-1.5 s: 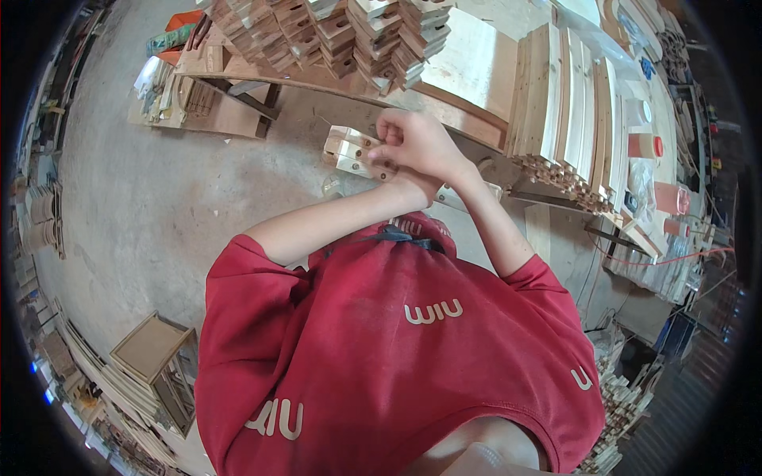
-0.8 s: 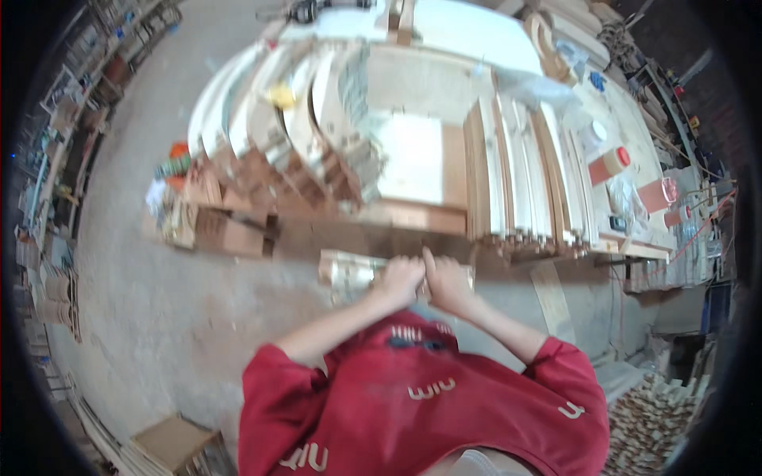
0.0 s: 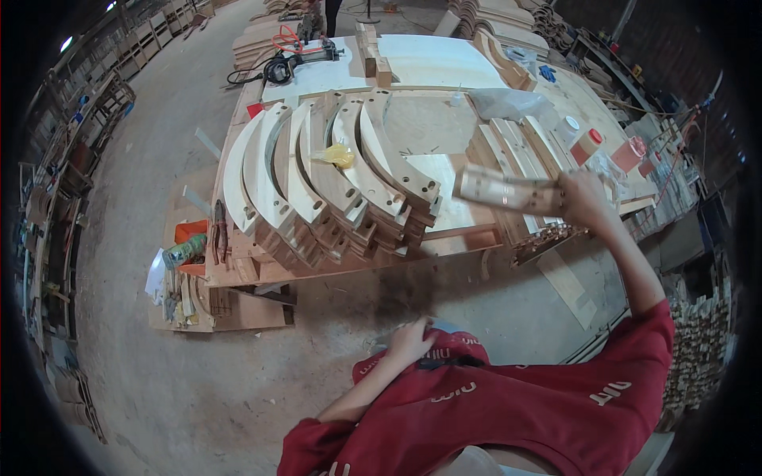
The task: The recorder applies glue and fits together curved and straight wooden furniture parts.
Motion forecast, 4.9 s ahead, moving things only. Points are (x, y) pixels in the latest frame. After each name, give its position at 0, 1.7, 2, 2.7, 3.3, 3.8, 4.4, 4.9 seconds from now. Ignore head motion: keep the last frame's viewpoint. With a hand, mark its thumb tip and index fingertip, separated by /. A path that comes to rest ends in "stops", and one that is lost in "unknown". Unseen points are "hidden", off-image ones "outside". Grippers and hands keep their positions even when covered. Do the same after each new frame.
pair of short curved wooden pieces: (524, 194) (339, 86) stops
first bundle of straight wooden slats: (506, 167) (506, 167) (506, 167) (506, 167) (528, 172) (458, 196) (455, 208) (457, 211)
left hand: (437, 334)/(432, 322) (358, 375)/(355, 378) (394, 333)/(394, 336) (497, 259)/(493, 253) (523, 232)/(509, 216) (461, 215)/(472, 212) (474, 247)/(454, 232) (472, 247)/(452, 243)
right hand: (566, 202)/(567, 191) (407, 86)/(408, 78) (513, 137)/(520, 115) (525, 192)/(544, 166) (535, 170)/(544, 157) (462, 209)/(483, 190) (472, 211)/(478, 189) (552, 180)/(567, 161)

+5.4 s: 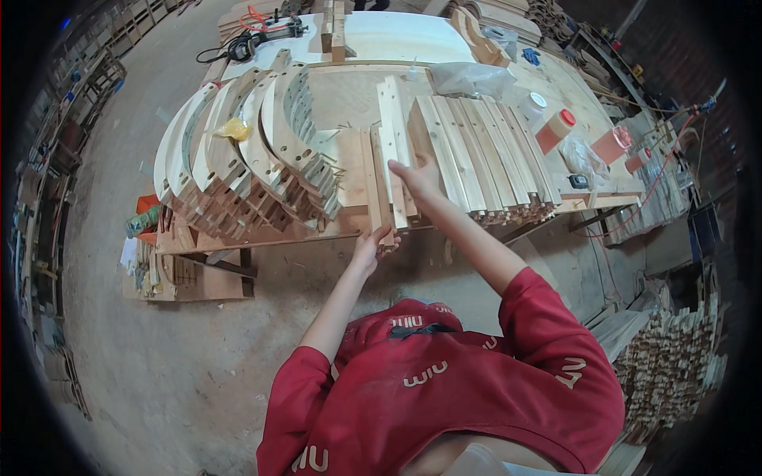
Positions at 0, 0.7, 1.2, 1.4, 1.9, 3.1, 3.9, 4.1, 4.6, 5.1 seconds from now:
second bundle of straight wooden slats: (396, 152) (392, 183) (394, 179) (396, 179) (386, 177) stops
small yellow glue bag: (235, 130) (235, 130) (235, 130) (235, 130) (236, 127) (385, 231) (388, 229) (391, 227) (397, 215) (396, 231)
left hand: (386, 224)/(393, 226) (394, 229)/(389, 224) (393, 226)/(389, 226) (390, 225)/(392, 231) (359, 274)/(353, 269) (378, 229)/(380, 231) (382, 220)/(380, 219) (385, 221)/(388, 222) (375, 248)/(380, 255) (338, 335)/(337, 338)
right hand: (391, 162)/(419, 152) (392, 197)/(394, 201) (396, 192)/(397, 186) (391, 196)/(404, 186) (236, 130)/(234, 116) (388, 222)/(386, 213) (389, 214)/(374, 214) (390, 217)/(375, 218) (392, 212)/(395, 221) (392, 228)/(399, 224)

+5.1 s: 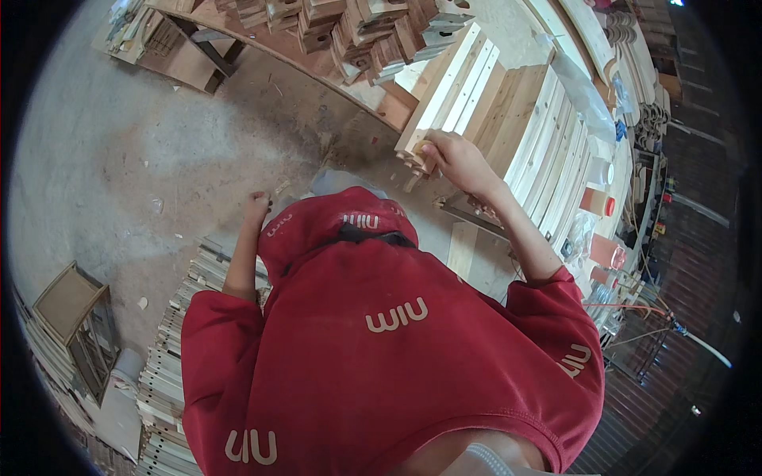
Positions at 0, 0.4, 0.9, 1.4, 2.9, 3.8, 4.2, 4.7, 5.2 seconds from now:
small yellow glue bag: (424, 151) (423, 149) (428, 135) (451, 86) (487, 50) (472, 72) (462, 103) (436, 134) (425, 161)
left hand: (268, 193)/(266, 195) (254, 218)/(248, 214) (258, 213)/(250, 207) (257, 214)/(250, 208) (259, 209)/(252, 204) (259, 214)/(252, 208) (254, 222)/(247, 217) (246, 224)/(240, 218) (244, 221)/(239, 216)
right hand: (426, 146)/(432, 147) (424, 145)/(434, 149) (432, 130)/(439, 135) (456, 80)/(458, 84) (490, 33)/(490, 44) (474, 63)/(476, 72) (463, 96)/(464, 106) (442, 133)/(444, 141) (427, 164)/(431, 172)

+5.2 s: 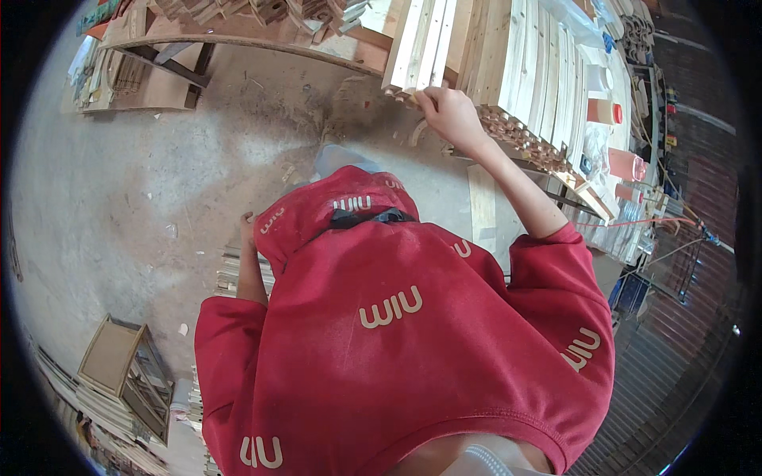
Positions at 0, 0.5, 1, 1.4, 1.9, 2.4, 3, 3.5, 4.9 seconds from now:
small yellow glue bag: (418, 98) (430, 94) (439, 62) (446, 28) outside outside outside (459, 6) (447, 77)
right hand: (419, 95)/(426, 104) (429, 94)/(435, 94) (440, 57)/(439, 60) (445, 22)/(446, 22) outside outside outside outside (443, 70)/(449, 78)

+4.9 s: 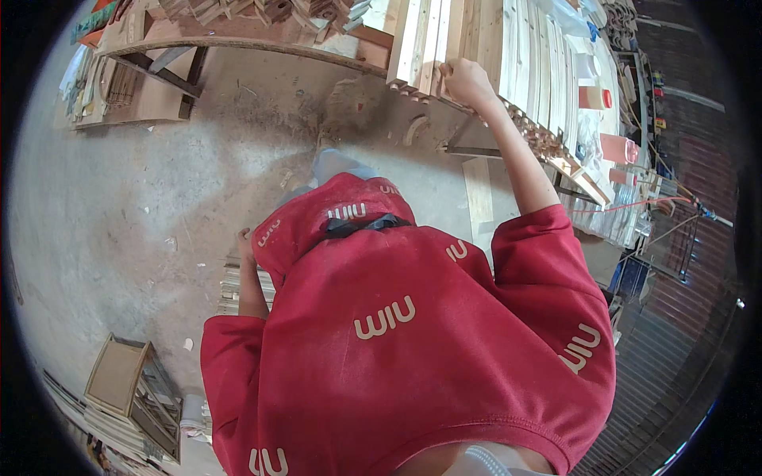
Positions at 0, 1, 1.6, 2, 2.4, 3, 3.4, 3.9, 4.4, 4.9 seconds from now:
first bundle of straight wooden slats: (417, 33) (417, 33) (417, 33) (432, 15) outside outside outside stops
second bundle of straight wooden slats: (439, 39) (439, 39) (439, 39) (447, 25) outside outside outside stops
small yellow glue bag: (445, 73) (514, 72) (551, 63) stops
left hand: (254, 229)/(248, 226) (254, 225)/(246, 221) (248, 221)/(249, 222) (248, 231)/(250, 223) (255, 221)/(257, 219) (274, 209)/(273, 212) (257, 221)/(262, 224) (235, 219)/(237, 222) (289, 177)/(283, 180) (318, 192)/(312, 197)
right hand: (443, 65)/(448, 73) (515, 75)/(517, 74) (404, 20)/(470, 15) (419, 23)/(479, 12) outside outside outside (666, 72)/(674, 77) (449, 268)/(453, 265) (424, 254)/(422, 253)

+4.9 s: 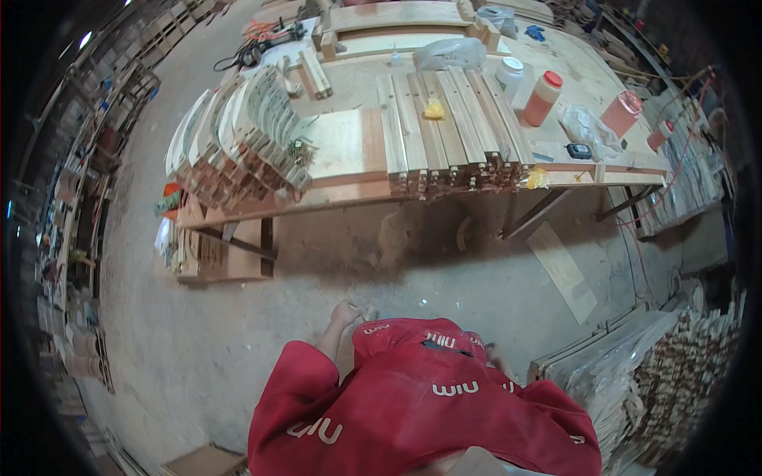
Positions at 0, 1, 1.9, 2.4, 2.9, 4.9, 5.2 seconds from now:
small yellow glue bag: (435, 111) (435, 111) (484, 123) (346, 76) (201, 141) (210, 127) (235, 83)
left hand: (359, 307)/(357, 312) (326, 392)/(326, 396) (296, 338)/(297, 342) (257, 300)/(258, 302) (252, 303)/(253, 306) unknown
right hand: (484, 341)/(485, 340) (420, 298)/(422, 298) (483, 109)/(488, 115) (335, 66)/(329, 67) (193, 144)/(201, 143) (196, 125)/(210, 130) (219, 71)/(219, 86)

